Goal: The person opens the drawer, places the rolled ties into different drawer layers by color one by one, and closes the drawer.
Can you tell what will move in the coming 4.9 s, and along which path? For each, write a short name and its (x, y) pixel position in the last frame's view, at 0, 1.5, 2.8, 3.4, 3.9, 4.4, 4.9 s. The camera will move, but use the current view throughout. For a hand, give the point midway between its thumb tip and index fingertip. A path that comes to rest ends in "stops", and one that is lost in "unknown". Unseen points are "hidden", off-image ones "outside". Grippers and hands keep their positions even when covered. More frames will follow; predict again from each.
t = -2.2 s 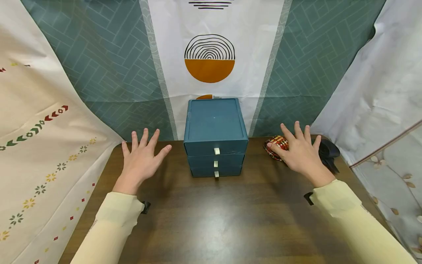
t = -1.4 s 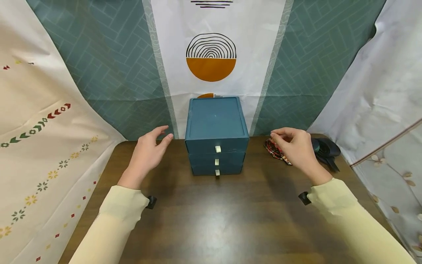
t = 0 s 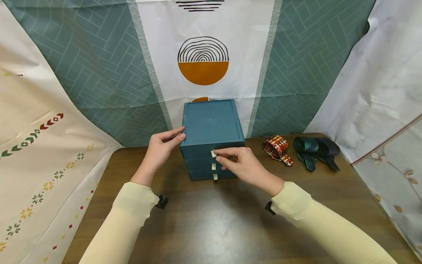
teal plastic drawer with cream tab: (213, 151) (213, 153) (214, 159) (214, 163) (214, 165) stops
right hand: (213, 156) (210, 157) (211, 165) (212, 169) (212, 172) (212, 174) (212, 175)

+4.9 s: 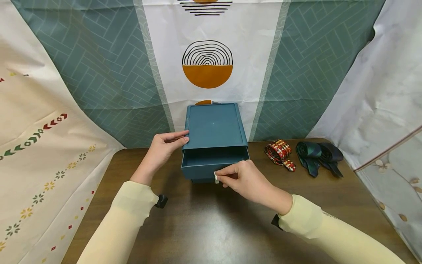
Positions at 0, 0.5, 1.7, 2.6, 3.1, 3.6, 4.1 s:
teal plastic drawer with cream tab: (216, 172) (217, 173) (216, 176) (216, 181) stops
right hand: (214, 179) (215, 180) (214, 184) (214, 189) (214, 190) (216, 185) (251, 130)

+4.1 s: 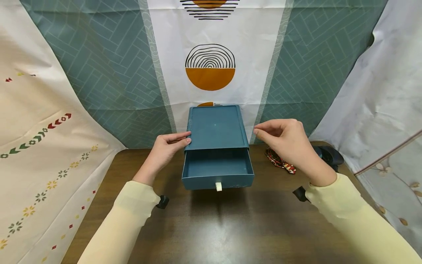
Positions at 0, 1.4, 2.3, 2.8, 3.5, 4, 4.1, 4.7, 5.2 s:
rolled red and yellow plaid tie: (278, 157) (278, 157) (276, 155) (276, 157) (275, 131) (258, 118) (251, 122) (223, 150) (217, 160)
right hand: (253, 132) (281, 147) (278, 152) (277, 157) (277, 126) (257, 116) (250, 120) (224, 147) (218, 161)

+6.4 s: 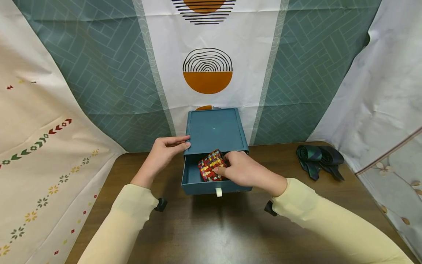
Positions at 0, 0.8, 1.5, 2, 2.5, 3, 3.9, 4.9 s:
teal plastic drawer with cream tab: (218, 188) (218, 188) (218, 188) (218, 188) (217, 190) (217, 187) (219, 184) (218, 178)
right hand: (216, 170) (221, 168) (223, 162) (226, 177) (215, 195) (213, 194) (214, 189) (215, 183)

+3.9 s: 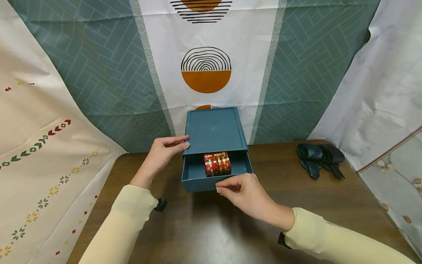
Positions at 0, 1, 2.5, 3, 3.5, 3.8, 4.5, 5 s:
teal plastic drawer with cream tab: (218, 184) (217, 178) (216, 170) (216, 167) (216, 164) (216, 163) stops
right hand: (213, 189) (214, 183) (213, 175) (213, 171) (213, 169) (213, 168) stops

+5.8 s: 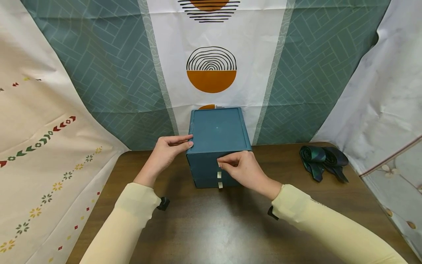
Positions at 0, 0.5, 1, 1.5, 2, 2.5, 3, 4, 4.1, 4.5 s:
right hand: (216, 164) (216, 163) (217, 164) (222, 175) (217, 176) (216, 176) (216, 177) (216, 181) stops

